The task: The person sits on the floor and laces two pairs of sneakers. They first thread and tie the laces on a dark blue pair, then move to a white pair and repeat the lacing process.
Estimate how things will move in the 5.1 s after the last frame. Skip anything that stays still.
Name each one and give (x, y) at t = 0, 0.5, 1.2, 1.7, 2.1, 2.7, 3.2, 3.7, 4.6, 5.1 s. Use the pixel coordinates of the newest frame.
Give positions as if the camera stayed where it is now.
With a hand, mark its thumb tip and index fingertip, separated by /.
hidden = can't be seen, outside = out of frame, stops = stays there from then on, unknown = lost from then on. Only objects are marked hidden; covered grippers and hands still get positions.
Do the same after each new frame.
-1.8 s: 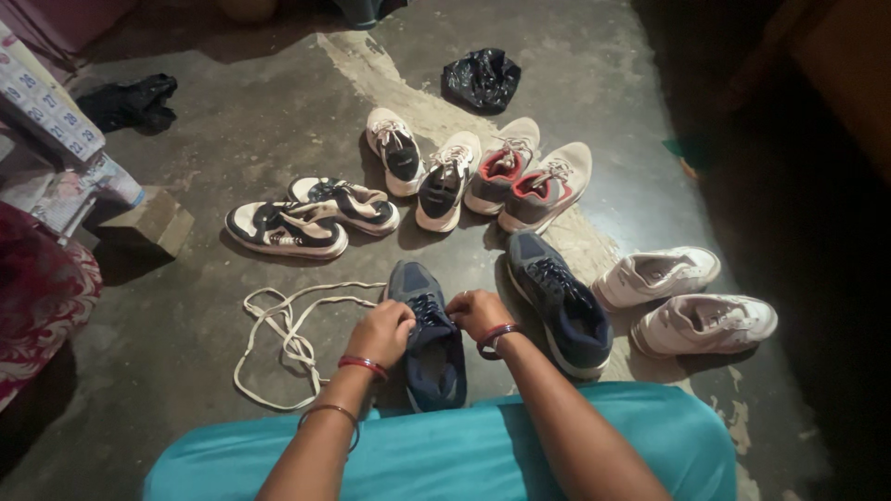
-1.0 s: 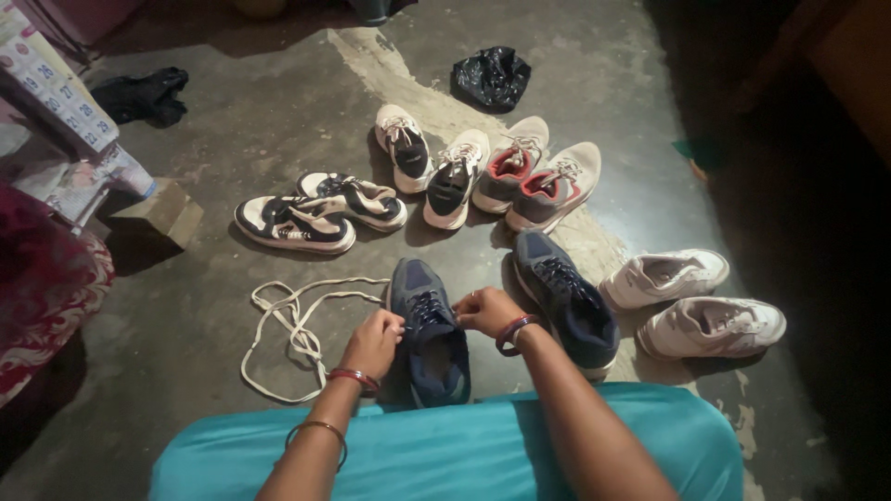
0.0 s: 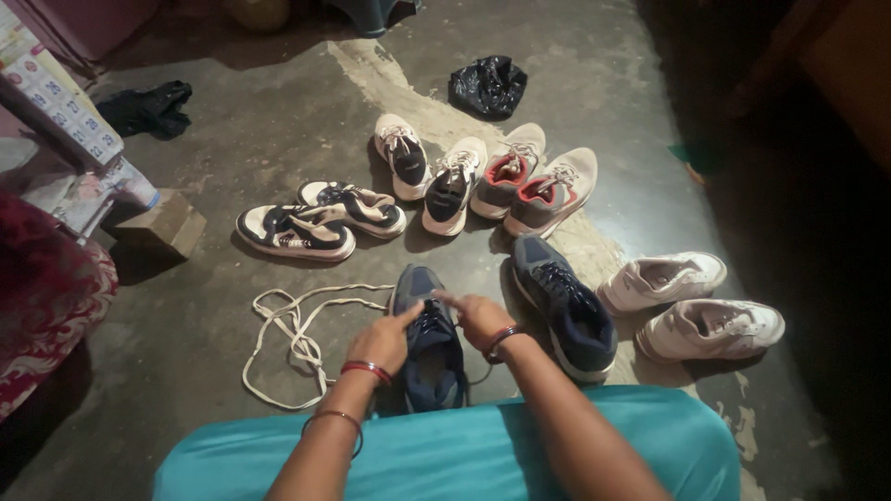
dark shoelace: (429, 317) (431, 317) (432, 305) (436, 304) (436, 298) (435, 302) (439, 299) (426, 310) stops
left hand: (399, 332)/(420, 306) (379, 320)/(366, 326) (428, 282)/(422, 291) (451, 259)/(451, 260) (425, 299)/(422, 299) (425, 297)/(430, 289) (432, 304)/(434, 285) (371, 324)/(365, 323) (421, 331)/(417, 322) (404, 315)/(398, 315)
right hand: (462, 317)/(437, 293) (481, 293)/(494, 304) (450, 281)/(450, 270) (429, 313)/(428, 309) (442, 285)/(435, 295) (444, 300)/(441, 293) (443, 297)/(444, 289) (481, 300)/(482, 301) (446, 315)/(444, 309) (445, 310)/(446, 309)

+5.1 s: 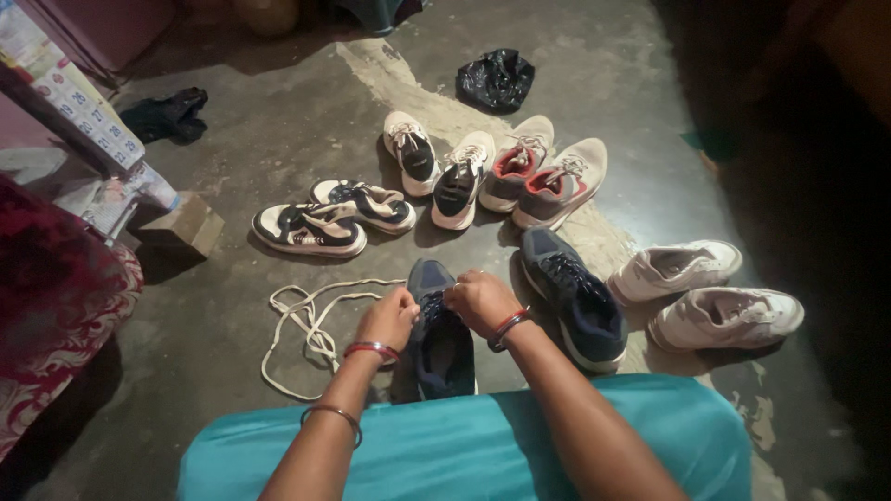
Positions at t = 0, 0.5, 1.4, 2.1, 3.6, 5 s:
dark blue sneaker: (440, 334) (440, 334) (440, 334) (440, 334) (447, 338) (408, 333)
dark blue sneaker: (572, 299) (572, 299) (572, 299) (572, 299) (572, 299) (479, 302)
dark shoelace: (433, 306) (434, 309) (445, 306) (442, 306) (446, 312) (411, 310)
left hand: (414, 310)/(407, 310) (410, 316)/(409, 326) (432, 317)/(445, 287) (438, 317)/(441, 316) (425, 304)/(428, 311) (485, 389)/(481, 338)
right hand: (453, 304)/(453, 304) (451, 294)/(451, 307) (449, 305)/(446, 307) (449, 305)/(441, 305) (458, 337)/(473, 330) (517, 356)/(518, 320)

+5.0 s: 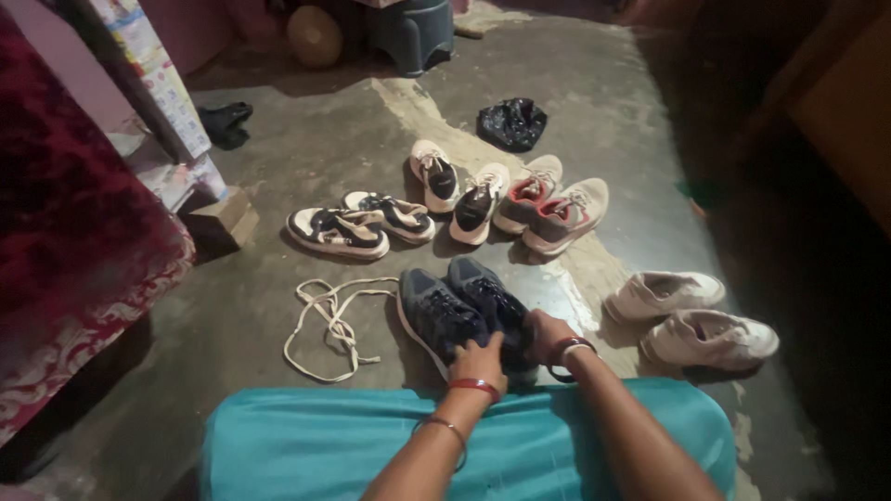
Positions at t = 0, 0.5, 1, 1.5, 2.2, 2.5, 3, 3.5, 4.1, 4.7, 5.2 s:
dark blue sneaker: (440, 320) (425, 314) (231, 260) (157, 340) (183, 317) stops
dark blue sneaker: (494, 309) (485, 319) (302, 278) (245, 317) (240, 339) stops
white sneaker: (664, 295) (664, 295) (664, 295) (664, 295) (664, 295) (664, 295) (664, 295) (664, 295) (664, 295) (647, 292) (464, 296)
white sneaker: (710, 341) (710, 341) (710, 341) (710, 341) (710, 341) (710, 341) (710, 341) (710, 341) (710, 341) (742, 335) (542, 296)
white shoelace: (330, 328) (330, 328) (330, 328) (330, 328) (348, 310) (350, 310) (409, 322) (507, 280) (592, 271) (734, 250) (580, 306)
white shoelace: (338, 313) (338, 313) (338, 313) (338, 313) (356, 287) (360, 289) (409, 301) (510, 270) (622, 260) (759, 234) (594, 277)
dark shoelace: (439, 306) (422, 298) (218, 243) hidden hidden hidden hidden hidden hidden hidden hidden
left hand: (502, 380)/(499, 335) (488, 380)/(467, 347) (265, 341)/(247, 315) (210, 319)/(210, 298) (351, 352)/(347, 327) (386, 330)/(392, 325) (489, 304)/(494, 293) (463, 328)/(464, 318) (642, 202)/(649, 206) (668, 309)/(666, 306) (501, 342)/(487, 319)
right hand: (529, 356)/(529, 326) (519, 348)/(507, 323) (482, 344)/(472, 316) (482, 341)/(473, 325) (476, 340)/(469, 327) (480, 327)/(475, 312) (491, 308)/(489, 303) (571, 252)/(576, 259) (639, 221)/(637, 241) (729, 232)/(724, 245) (618, 240)/(614, 252)

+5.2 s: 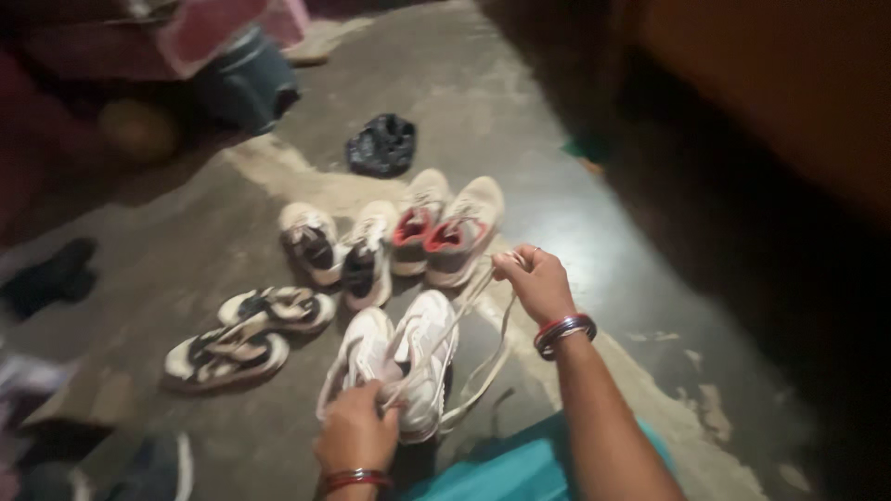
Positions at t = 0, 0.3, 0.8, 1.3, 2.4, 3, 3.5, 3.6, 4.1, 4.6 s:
white sneaker: (358, 362) (346, 375) (298, 380) (292, 397) stops
white sneaker: (422, 359) (405, 375) (410, 370) (410, 370) (410, 370) (428, 349) (383, 364) (381, 371) (392, 386) (390, 384)
white shoelace: (480, 341) (474, 368) (467, 356) (457, 348) (559, 292) (521, 327) (446, 390) (445, 392) (510, 364) (513, 362)
white shoelace: (466, 327) (475, 361) (465, 350) (458, 342) (485, 251) (471, 304) stops
left hand: (402, 414)/(382, 390) (413, 433)/(394, 388) (315, 406)/(305, 378) (456, 303)/(454, 287) (468, 86)/(480, 83) (446, 374)/(457, 359) (397, 394)/(376, 366) (404, 402)/(382, 369) (406, 395)/(399, 374) (407, 395)/(404, 384)
right hand: (498, 258)/(500, 270) (482, 286)/(489, 289) (508, 252)/(501, 255) (472, 294)/(466, 278) (657, 206)/(675, 190) (638, 217)/(644, 207) (494, 266)/(493, 261) (458, 293)/(457, 290) (415, 369)/(418, 363) (420, 382)/(424, 379)

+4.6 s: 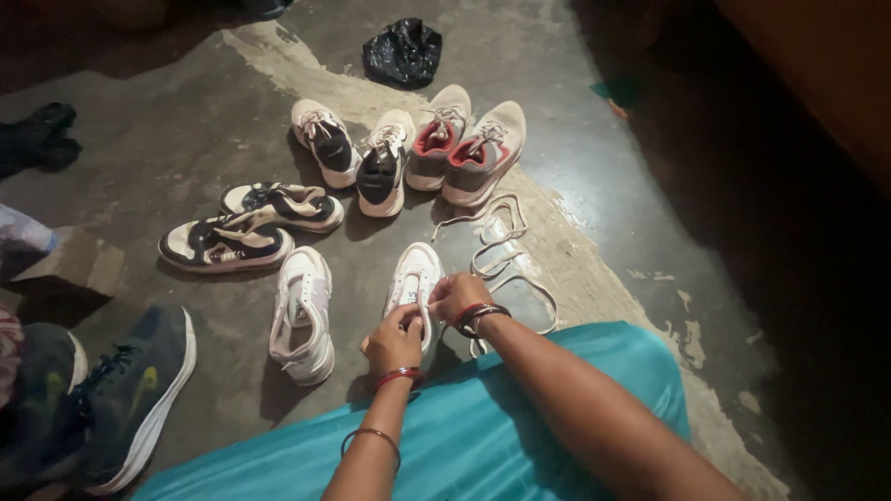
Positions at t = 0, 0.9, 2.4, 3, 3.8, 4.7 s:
white sneaker: (414, 302) (411, 305) (421, 304) (420, 310) (368, 309) (398, 314)
white shoelace: (529, 292) (528, 292) (531, 283) (528, 285) (313, 264) (357, 268)
left hand: (420, 319)/(417, 309) (414, 315)/(414, 313) (410, 318)/(414, 306) (406, 308)/(407, 301) (191, 120)/(181, 112) (390, 311)/(394, 301)
right hand: (432, 308)/(435, 306) (430, 306)/(424, 301) (410, 305)/(424, 291) (413, 313)/(412, 295) (426, 315)/(411, 293) (404, 323)/(395, 298)

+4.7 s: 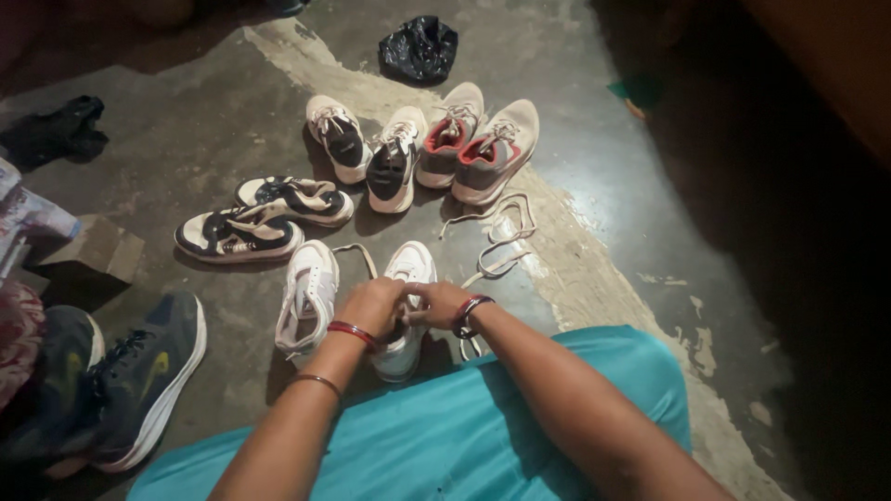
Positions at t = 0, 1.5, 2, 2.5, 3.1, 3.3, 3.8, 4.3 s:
white shoelace: (365, 262) (405, 288) (367, 260) (379, 258) (389, 277) (388, 274) (407, 282) (450, 273)
left hand: (395, 306)/(400, 296) (397, 296)/(398, 290) (395, 281)/(396, 282) (338, 220)/(340, 223) (325, 212)/(323, 213) (321, 215)/(315, 214) (374, 208)/(370, 201) (431, 176)/(446, 160)
right hand: (409, 318)/(401, 293) (444, 276)/(450, 253) (415, 317)/(419, 296) (422, 318)/(413, 294) (481, 266)/(489, 261) (504, 234)/(516, 242) (521, 164)/(509, 170) (486, 181)/(479, 174)

